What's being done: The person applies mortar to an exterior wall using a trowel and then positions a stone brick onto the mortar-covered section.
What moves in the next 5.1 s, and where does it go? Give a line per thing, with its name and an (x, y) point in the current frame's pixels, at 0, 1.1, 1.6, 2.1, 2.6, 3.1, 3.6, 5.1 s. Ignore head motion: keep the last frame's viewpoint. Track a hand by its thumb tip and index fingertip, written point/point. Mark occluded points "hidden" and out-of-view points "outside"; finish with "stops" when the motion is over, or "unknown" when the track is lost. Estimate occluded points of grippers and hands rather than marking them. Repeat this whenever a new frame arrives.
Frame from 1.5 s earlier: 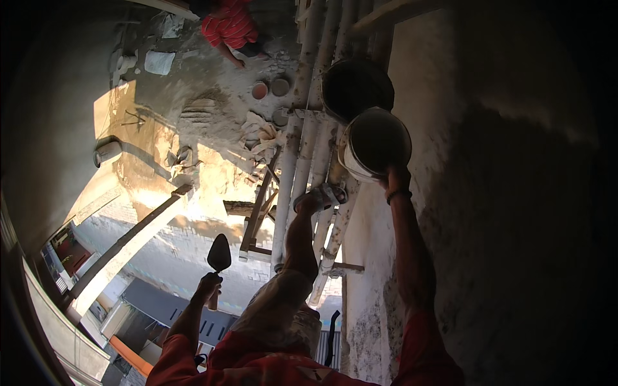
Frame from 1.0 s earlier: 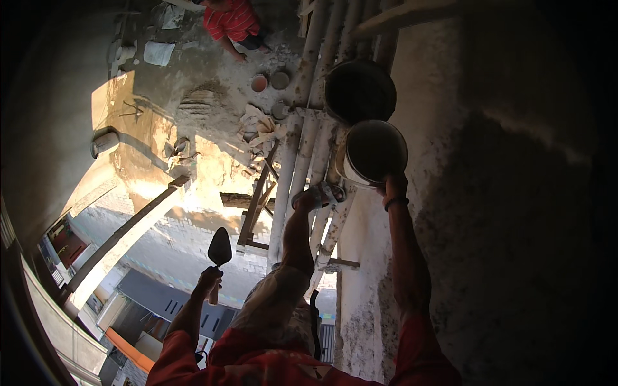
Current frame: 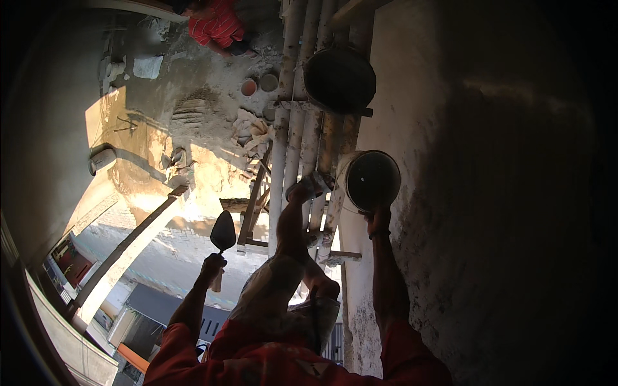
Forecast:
pointed masonry trowel: (222, 239) (341, 190) (364, 217) (354, 223) (359, 220) (377, 196) (369, 180) (364, 147)
white water bucket: (372, 181) (337, 291) (316, 300) (291, 289) hidden hidden hidden hidden
left hand: (225, 260)/(223, 261) (318, 193)/(321, 186) (349, 205)/(357, 203) (343, 209)/(350, 208) (341, 214)/(345, 211) (362, 215)/(368, 214) (298, 138)/(295, 132) (328, 93)/(331, 89)
right hand: (375, 200)/(374, 197) (326, 301)/(328, 296) (296, 291)/(299, 287) (274, 288)/(277, 285) (298, 280)/(298, 275) (353, 223)/(359, 214) (360, 206)/(363, 203) (352, 172)/(355, 172)

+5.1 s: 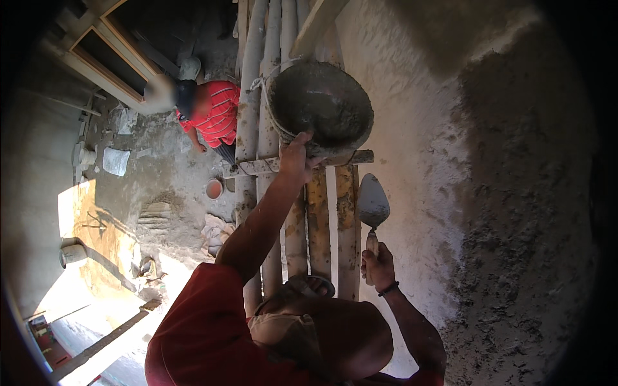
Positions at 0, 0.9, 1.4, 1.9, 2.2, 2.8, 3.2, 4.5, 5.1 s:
pointed masonry trowel: (373, 209) (376, 207) (381, 205) (338, 231) (361, 203) (354, 183) (377, 177) (404, 199) (403, 194)
mortar-caked pale bucket: (320, 109) (319, 87) stops
dark mortar bucket: hidden hidden hidden hidden hidden (225, 187) (225, 187) (212, 202) (199, 253)
left hand: (307, 135)/(310, 132) (295, 104)/(297, 105) (235, 223)/(219, 214) (257, 232)/(235, 221) (259, 231)/(236, 220) (258, 232)/(234, 221) (258, 232)/(237, 222) (193, 194)/(193, 203) (149, 230)/(141, 247)
right hand: (365, 252)/(368, 251) (366, 248)/(370, 247) (375, 244)/(377, 244) (345, 263)/(346, 263) (365, 233)/(363, 232) (366, 214)/(361, 215) (381, 203)/(377, 203) (427, 227)/(418, 216) (420, 228)/(414, 215)

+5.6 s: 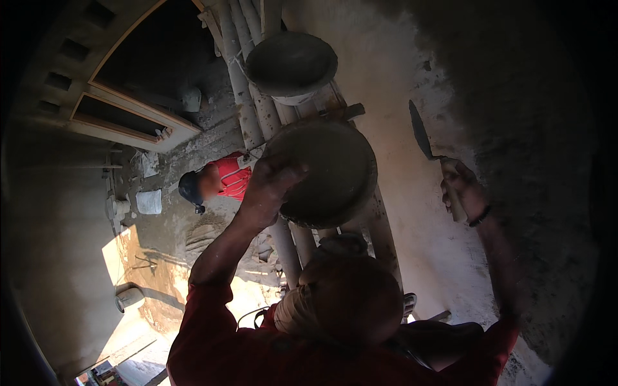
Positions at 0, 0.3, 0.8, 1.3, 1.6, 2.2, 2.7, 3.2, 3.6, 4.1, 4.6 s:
pointed masonry trowel: (424, 140) (426, 149) (404, 145) (412, 152) (403, 154) (419, 153) (422, 159) (423, 160) (419, 161) (402, 142) (429, 226)
dark mortar bucket: (320, 174) (330, 164) (337, 168) stops
dark mortar bucket: hidden hidden hidden hidden (231, 211) (231, 211) (231, 211) (220, 216) (211, 220) (70, 293) hidden
left hand: (301, 168)/(303, 176) (336, 158)/(333, 171) (301, 163)/(312, 172) (234, 162)/(229, 158) (257, 233)/(258, 237) (279, 246)/(278, 252) (256, 248)/(249, 255) (234, 221)/(237, 226) (218, 218)/(224, 221) (166, 246)/(173, 265) (157, 314)/(175, 322)
right hand: (446, 175)/(443, 166) (448, 184)/(447, 177) (427, 185)/(426, 172) (435, 185)/(435, 176) (426, 182)/(428, 179) (438, 179)/(437, 173) (440, 183)/(440, 177) (441, 185)/(440, 177) (436, 180)/(434, 176) (415, 158)/(412, 161) (439, 253)/(437, 249)

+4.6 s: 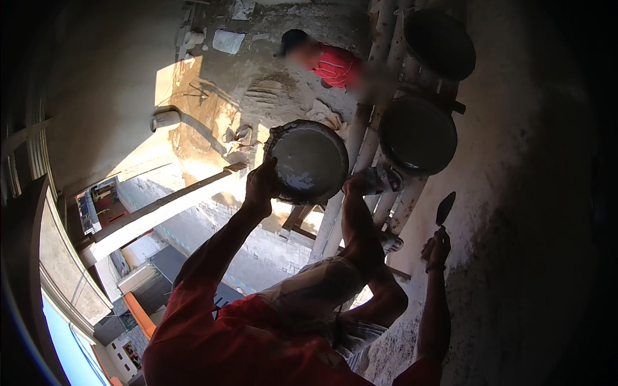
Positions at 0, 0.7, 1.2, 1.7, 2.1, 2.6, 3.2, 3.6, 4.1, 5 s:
pointed masonry trowel: (444, 213) (419, 272) (463, 253) (414, 285) (454, 266) (443, 285) (439, 289) (428, 297) (413, 320) (336, 314)
dark mortar bucket: (306, 162) (432, 216) (441, 283) (437, 300) (454, 319) (465, 330) (475, 343) (472, 338) (486, 351) outside
left hand: (270, 162)/(279, 171) (352, 247)/(355, 241) (379, 324)/(371, 311) (363, 322)/(376, 305) (359, 323)/(367, 308) (361, 324)/(363, 309) (369, 331)/(373, 317) (370, 327)/(372, 313) (375, 316)/(371, 300) (404, 308)/(400, 294)
right hand: (436, 233)/(437, 230) (401, 289)/(399, 290) (457, 282)/(450, 278) (389, 324)/(403, 309) (434, 305)/(443, 290) (415, 324)/(431, 312) (402, 320)/(416, 310) (393, 332)/(408, 321) (377, 335)/(389, 332) (318, 310)/(315, 307)

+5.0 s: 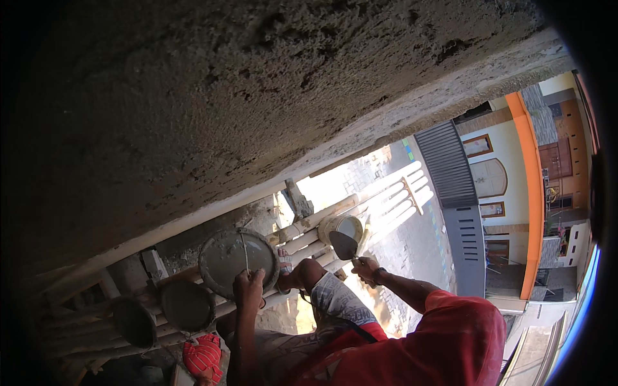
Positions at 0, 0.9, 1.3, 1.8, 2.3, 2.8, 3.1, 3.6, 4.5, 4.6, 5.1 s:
pointed masonry trowel: (346, 247) (341, 313) (345, 314) (332, 339) (299, 360) (327, 311) (326, 300) (298, 287) (303, 273) (309, 268) (298, 271)
dark mortar bucket: (238, 263) (274, 254) (300, 244) (315, 232) (315, 250) (318, 265) (316, 266) (306, 267) (302, 267) (308, 265) (309, 265)
left hand: (261, 270)/(257, 283) (279, 264)/(274, 269) (301, 254)/(296, 259) (323, 245)/(318, 246) (324, 265)/(321, 265) (319, 270)/(315, 277) (311, 263)/(309, 270) (292, 252)/(291, 256) (287, 251)/(287, 244) (291, 249)/(292, 238) (254, 252)/(253, 243)
right hand: (351, 269)/(354, 268) (339, 332)/(339, 335) (342, 333)/(342, 335) (326, 357)/(324, 359) (288, 376)/(289, 379) (315, 328)/(323, 327) (319, 317)/(322, 316) (287, 301)/(291, 299) (298, 291)/(302, 284) (300, 289)/(304, 282) (295, 285)/(296, 280)

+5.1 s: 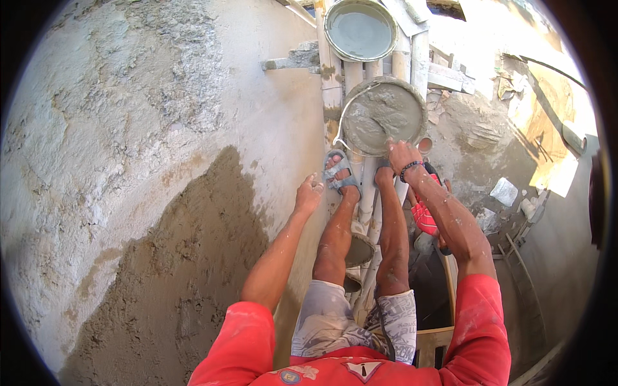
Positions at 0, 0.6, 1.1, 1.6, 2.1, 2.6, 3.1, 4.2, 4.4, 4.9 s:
pointed masonry trowel: (382, 131) (390, 135) (385, 124) (395, 128) (424, 92) (199, 140) (419, 119) (389, 122) (394, 124) (388, 40)
left hand: (320, 183)/(313, 172) (297, 224)/(294, 216) (305, 224)/(304, 217) (307, 225)/(305, 219) (303, 230)/(303, 220) (292, 241)/(290, 232) (314, 232)/(313, 223) (311, 223)/(310, 215) (314, 222)/(313, 214) (302, 226)/(302, 215)
right hand: (395, 153)/(393, 141) (392, 150)/(396, 140) (393, 158)/(395, 148) (398, 168)/(399, 160) (388, 140)/(395, 126) (226, 210)/(225, 181) (418, 143)/(426, 135) (395, 151)/(396, 147) (397, 160)/(396, 152) (355, 107)/(359, 91)

